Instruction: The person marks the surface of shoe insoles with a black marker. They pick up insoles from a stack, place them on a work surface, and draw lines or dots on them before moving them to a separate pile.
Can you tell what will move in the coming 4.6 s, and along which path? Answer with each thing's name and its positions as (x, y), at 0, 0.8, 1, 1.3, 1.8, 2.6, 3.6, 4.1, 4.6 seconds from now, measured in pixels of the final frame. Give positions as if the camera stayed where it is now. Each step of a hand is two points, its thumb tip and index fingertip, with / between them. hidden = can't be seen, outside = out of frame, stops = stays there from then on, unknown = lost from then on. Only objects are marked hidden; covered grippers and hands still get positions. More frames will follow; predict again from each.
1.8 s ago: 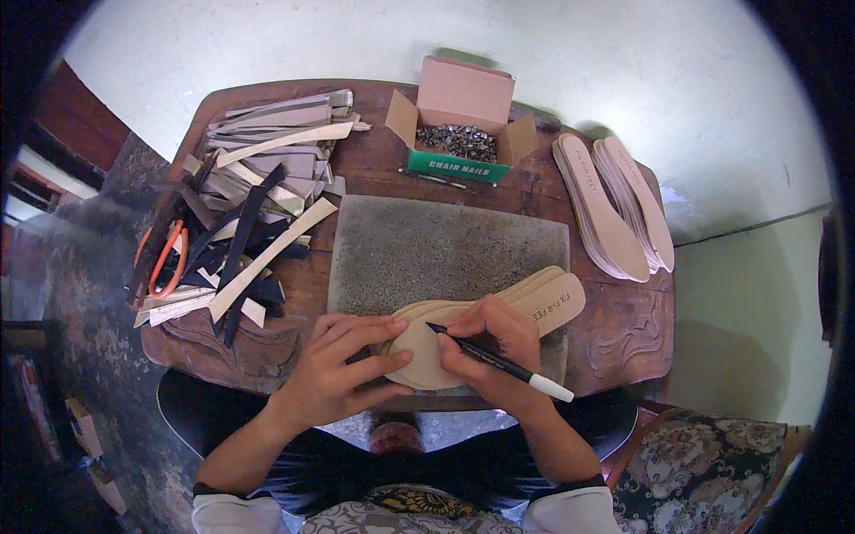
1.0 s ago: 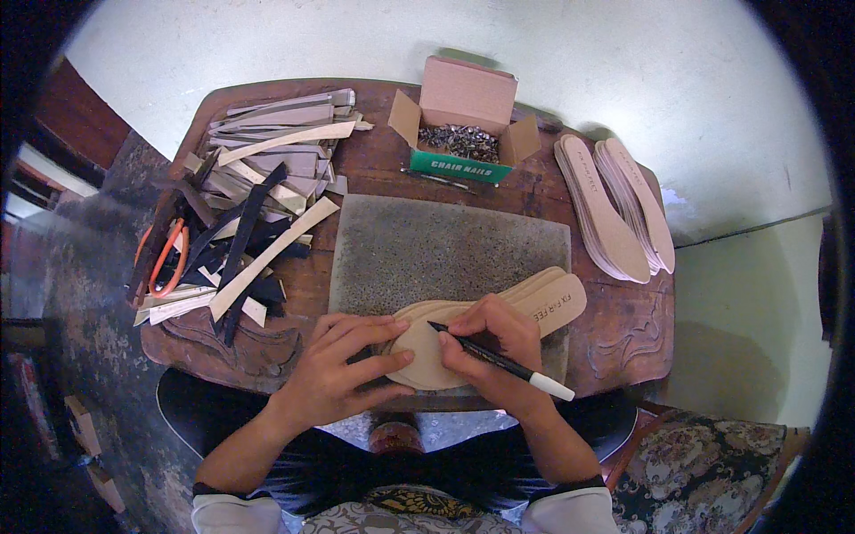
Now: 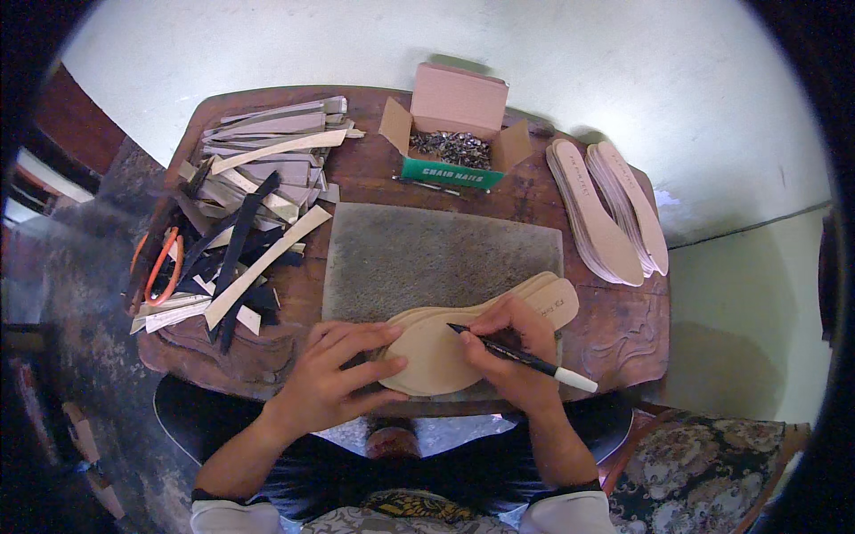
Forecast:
black marker with white end: (521, 356) (505, 362) (503, 360) (503, 360) (502, 361) (532, 355) (529, 354) (530, 353) (540, 353)
right hand: (463, 339)/(480, 331) (448, 340)/(468, 337) (447, 341)/(465, 336) (443, 344)/(461, 333) (444, 346)/(461, 334) (478, 333)/(496, 330) (477, 332)/(493, 329) (477, 332)/(493, 329) (487, 332)/(504, 330)

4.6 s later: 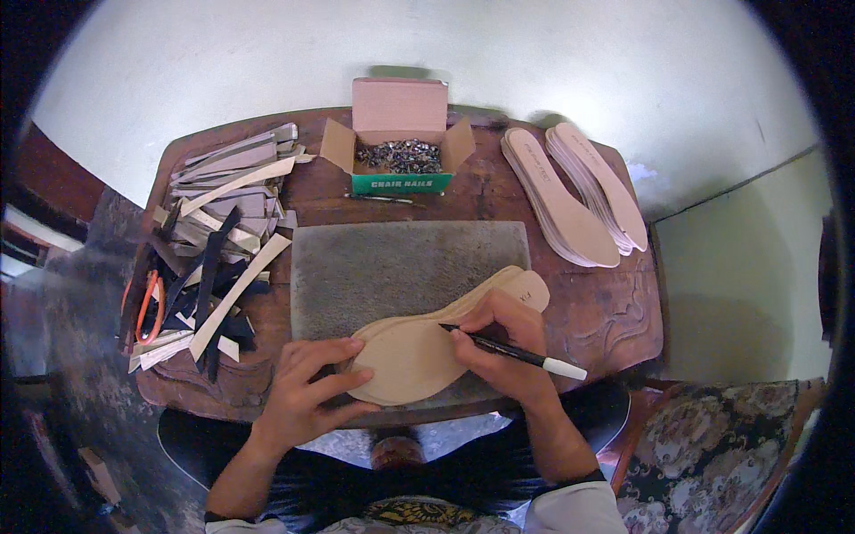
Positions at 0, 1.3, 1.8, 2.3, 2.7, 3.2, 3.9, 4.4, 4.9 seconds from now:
black marker with white end: (513, 351) hidden (509, 350) (501, 354) (500, 352) (505, 378) (485, 396) stops

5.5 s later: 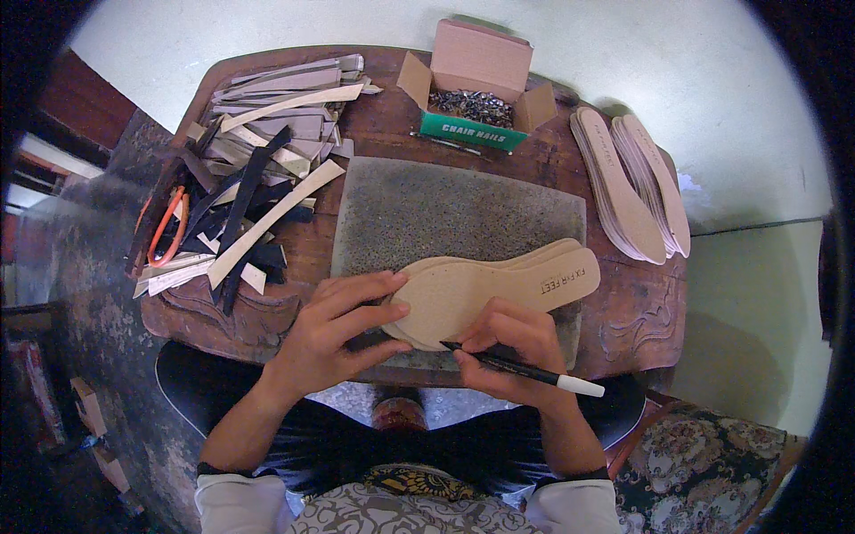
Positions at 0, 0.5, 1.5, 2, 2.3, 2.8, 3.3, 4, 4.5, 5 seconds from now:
black marker with white end: (522, 370) (522, 369) (537, 369) (538, 369) (538, 369) (536, 368) (573, 348) stops
right hand: (462, 359)/(478, 352) (460, 359)/(477, 353) (474, 363)/(491, 351) (475, 362)/(492, 353) (476, 361)/(491, 351) (475, 362)/(490, 351) (513, 342)/(530, 334) stops

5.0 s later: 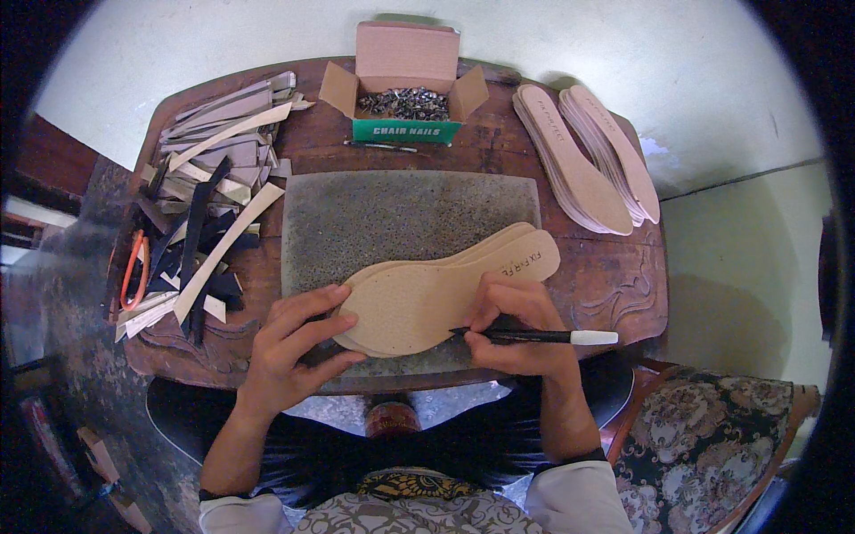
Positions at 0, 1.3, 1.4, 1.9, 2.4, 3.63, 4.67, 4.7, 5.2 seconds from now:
black marker with white end: (534, 335) (537, 333) (547, 329) (547, 329) (542, 332) (541, 332) (532, 301) (534, 302) (554, 316)
tan printed insole: (446, 294) (446, 294) (447, 293) (446, 294) hidden (446, 293) (444, 292) (444, 293) (451, 310)
right hand: (470, 339)/(485, 330) (474, 337)/(490, 328) (480, 335)/(497, 325) (483, 331)/(502, 322) (479, 334)/(496, 324) (478, 336)/(493, 325) (496, 313)/(487, 264) (498, 313)/(489, 265) (510, 327)/(506, 286)

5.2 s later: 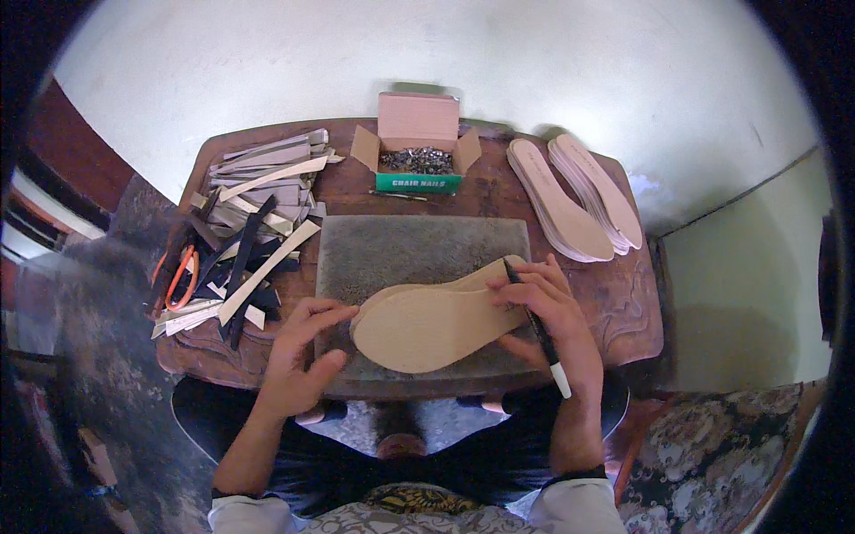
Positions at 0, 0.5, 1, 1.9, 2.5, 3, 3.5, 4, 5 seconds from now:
black marker with white end: (538, 327) (596, 303) (547, 345) (651, 271) (620, 246) (623, 244) (671, 251) (525, 305) (465, 339)
tan printed insole: (452, 322) (425, 255) (445, 311) (615, 201) (588, 198) (588, 197) (601, 186) stops
left hand: (359, 364)/(356, 312) (393, 353)/(390, 318) (438, 282)/(433, 249) (573, 144)/(559, 131) (556, 151)/(539, 136) (553, 149)/(539, 141) (476, 207)/(467, 183) (394, 379)/(379, 292) (375, 374)/(376, 327)
right hand: (503, 340)/(496, 302) (525, 298)/(548, 249) (490, 351)/(497, 308) (618, 267)/(644, 226) (601, 248)/(616, 218) (602, 244)/(618, 214) (661, 209)/(637, 199) (483, 287)/(480, 265) (414, 334)/(426, 317)

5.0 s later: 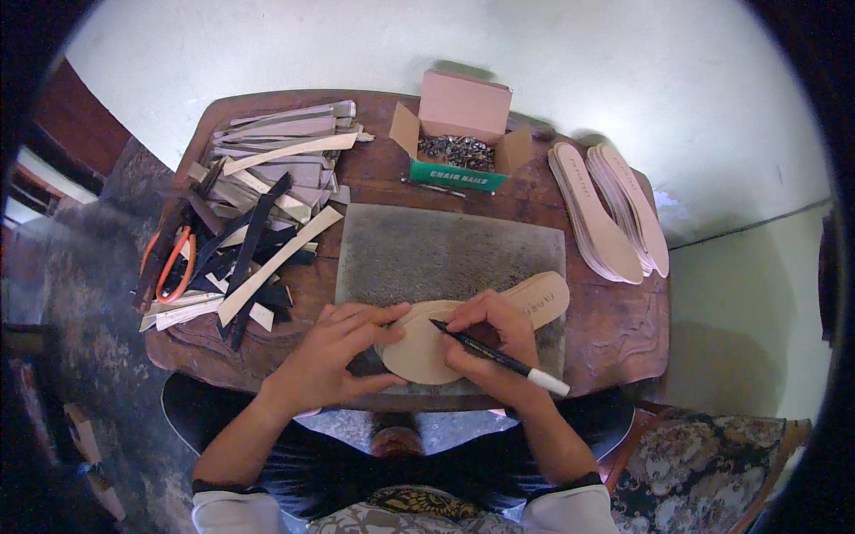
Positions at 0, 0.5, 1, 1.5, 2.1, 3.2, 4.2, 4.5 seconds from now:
right hand: (444, 346)/(458, 329) (438, 344)/(455, 331) (435, 344)/(451, 332) (439, 342)/(453, 334) (439, 342)/(454, 334) (447, 338)/(462, 332) (448, 337)/(464, 331) (459, 335)/(476, 328)

